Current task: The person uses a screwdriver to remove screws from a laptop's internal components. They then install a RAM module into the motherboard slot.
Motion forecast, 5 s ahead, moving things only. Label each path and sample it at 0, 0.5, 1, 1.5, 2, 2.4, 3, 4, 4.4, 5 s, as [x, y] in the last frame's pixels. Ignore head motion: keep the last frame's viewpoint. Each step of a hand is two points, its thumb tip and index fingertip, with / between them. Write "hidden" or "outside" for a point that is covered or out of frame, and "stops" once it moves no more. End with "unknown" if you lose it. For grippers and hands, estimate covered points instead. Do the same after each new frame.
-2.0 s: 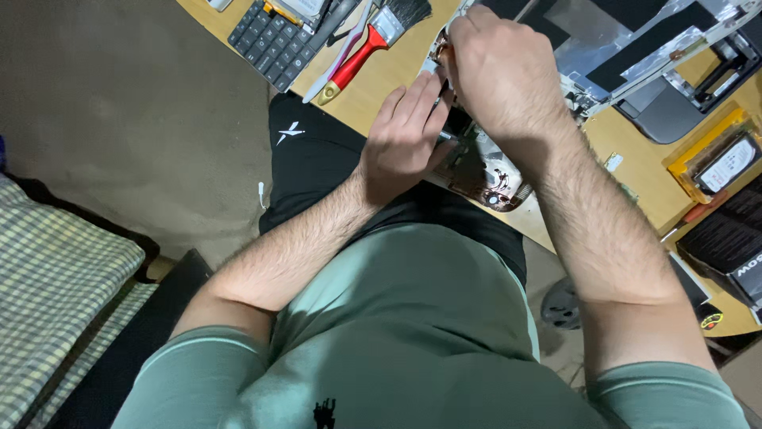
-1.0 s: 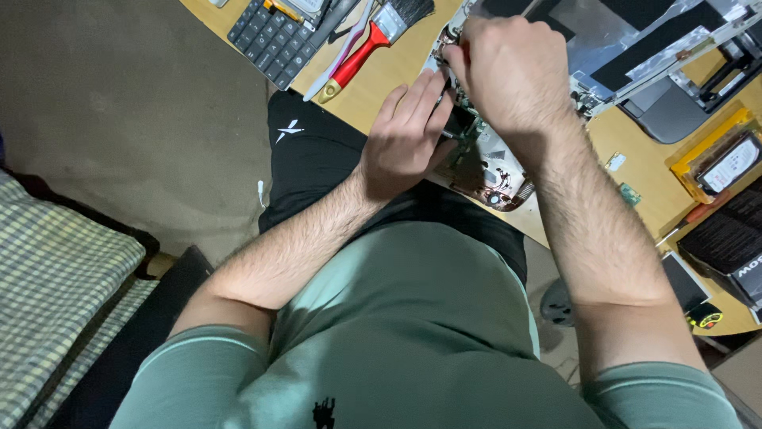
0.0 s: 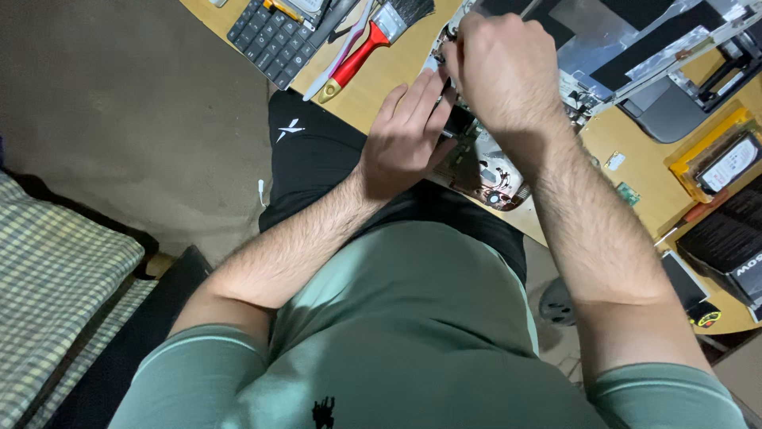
orange-handled screwdriver: hidden hidden hidden [504, 82] [493, 159] [474, 124] [463, 122] [438, 101] stops
left hand: [458, 135]/[449, 97] [458, 132]/[449, 97] [458, 133]/[452, 94] [456, 141]/[452, 89] [416, 104]/[408, 71] [423, 100]/[418, 67] [421, 88]/[419, 66] [420, 100]/[420, 67] stops
right hand: [455, 39]/[475, 52] [455, 44]/[474, 52] [451, 45]/[467, 53] [498, 74]/[498, 81] [483, 158]/[487, 149] [461, 123]/[467, 111] [457, 119]/[456, 111] [445, 100]/[453, 109] [450, 97]/[457, 101] [438, 96]/[457, 110]

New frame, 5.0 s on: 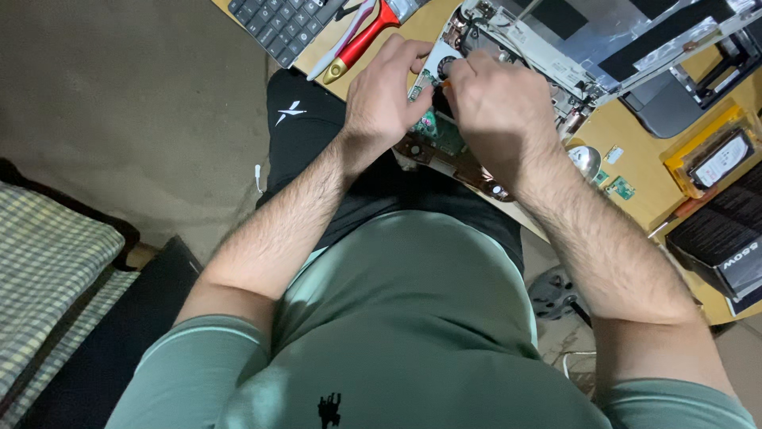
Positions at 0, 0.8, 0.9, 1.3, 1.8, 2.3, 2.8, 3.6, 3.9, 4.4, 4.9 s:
right hand: [449, 79]/[467, 96] [452, 90]/[465, 81] [451, 90]/[465, 81] [445, 79]/[464, 78] [444, 73]/[471, 85] [438, 80]/[467, 92] [439, 80]/[467, 96] [451, 79]/[464, 90] stops

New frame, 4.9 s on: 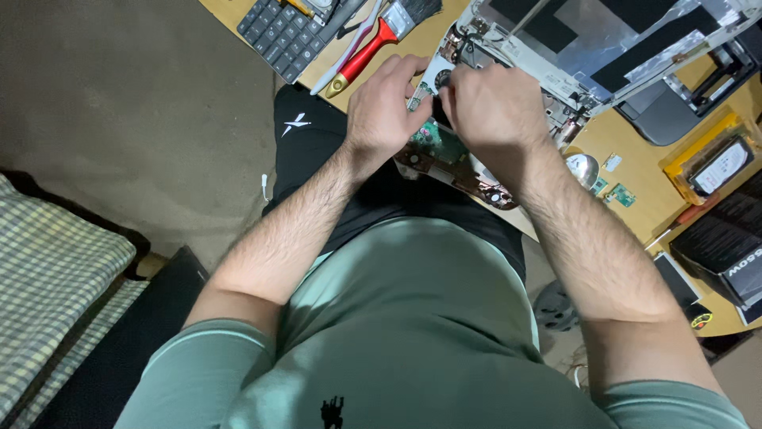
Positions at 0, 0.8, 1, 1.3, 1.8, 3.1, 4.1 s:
orange-handled screwdriver: hidden [502, 156] [507, 155] [521, 142] [533, 105] [521, 103] [519, 107]
left hand: [429, 97]/[426, 63] [430, 95]/[427, 70] [427, 92]/[426, 61] [457, 94]/[461, 76] [466, 79]/[468, 73] [467, 79]/[473, 76] [467, 81]/[473, 78]
right hand: [444, 84]/[467, 100] [489, 158]/[490, 158] [495, 156]/[499, 148] [506, 134]/[505, 135] [517, 98]/[520, 97] [499, 93]/[522, 94] [499, 95]/[519, 97]

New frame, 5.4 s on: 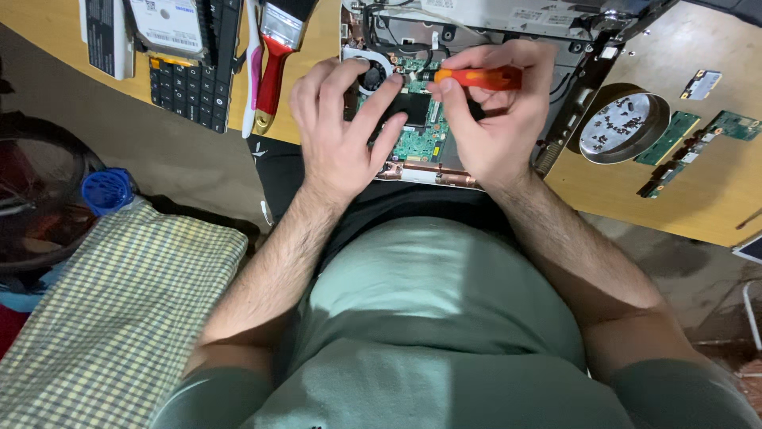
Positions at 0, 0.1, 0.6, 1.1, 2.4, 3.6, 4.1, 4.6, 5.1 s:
orange-handled screwdriver: [474, 79] [473, 81] [471, 83] [465, 88] [478, 145] [512, 171] [488, 122] [482, 107] [474, 109]
left hand: [402, 112]/[394, 78] [404, 116]/[395, 76] [417, 131]/[397, 75] [419, 130]/[397, 76] [409, 139]/[391, 100] [401, 99]/[401, 97] [379, 102]/[384, 102] [391, 102]/[392, 104] [385, 103]/[395, 87]
right hand: [446, 76]/[491, 68] [447, 79]/[488, 74] [445, 77]/[483, 77] [439, 83]/[475, 85] [446, 136]/[465, 131] [480, 177]/[511, 158] [460, 133]/[487, 116] [452, 111]/[488, 97] [444, 113]/[482, 99]

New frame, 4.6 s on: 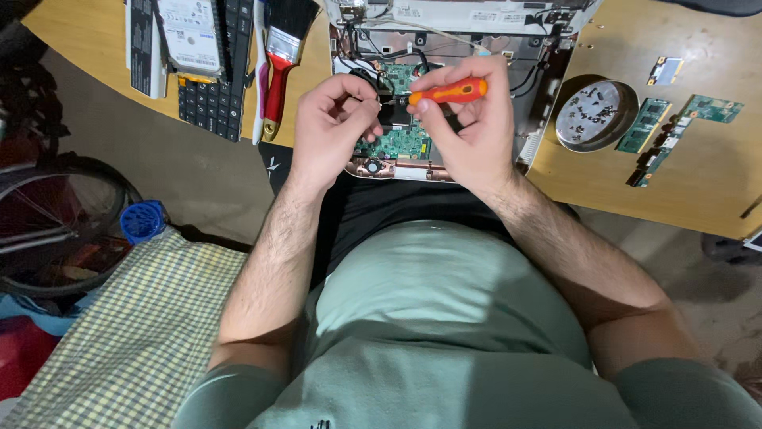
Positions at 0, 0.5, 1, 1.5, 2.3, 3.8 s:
orange-handled screwdriver: [446, 93] [440, 96] [454, 93] [416, 78] [413, 84] [408, 83]
left hand: [376, 103]/[376, 104] [370, 104]/[378, 89] [384, 94]/[383, 88] [381, 96]/[379, 91] [366, 83]/[359, 79] [366, 87]/[358, 79]
right hand: [422, 100]/[449, 83] [416, 103]/[444, 85] [435, 100]/[446, 84] [390, 90]/[394, 90] [402, 89]/[427, 98] [397, 83]/[409, 82]

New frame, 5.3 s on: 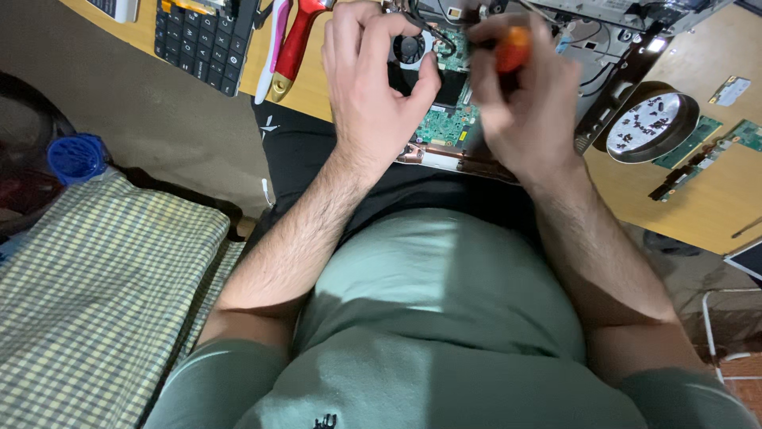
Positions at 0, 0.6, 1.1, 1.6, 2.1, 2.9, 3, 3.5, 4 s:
orange-handled screwdriver: [510, 51] [519, 57] [514, 58] [513, 63] [510, 65] [510, 69] [510, 69] [507, 70] [564, 134]
left hand: [425, 57]/[408, 33] [426, 62]/outside [427, 61]/outside [427, 61]/outside [426, 64]/outside [426, 64]/outside [426, 64]/outside [426, 63]/outside [393, 87]/[376, 44]
right hand: [477, 54]/[479, 42] [482, 53]/[541, 42] [477, 57]/[528, 54] [477, 58]/[530, 57] [474, 61]/[526, 64] [477, 60]/[524, 67] [478, 61]/[525, 67] [478, 60]/[523, 70] [517, 121]/[592, 125]

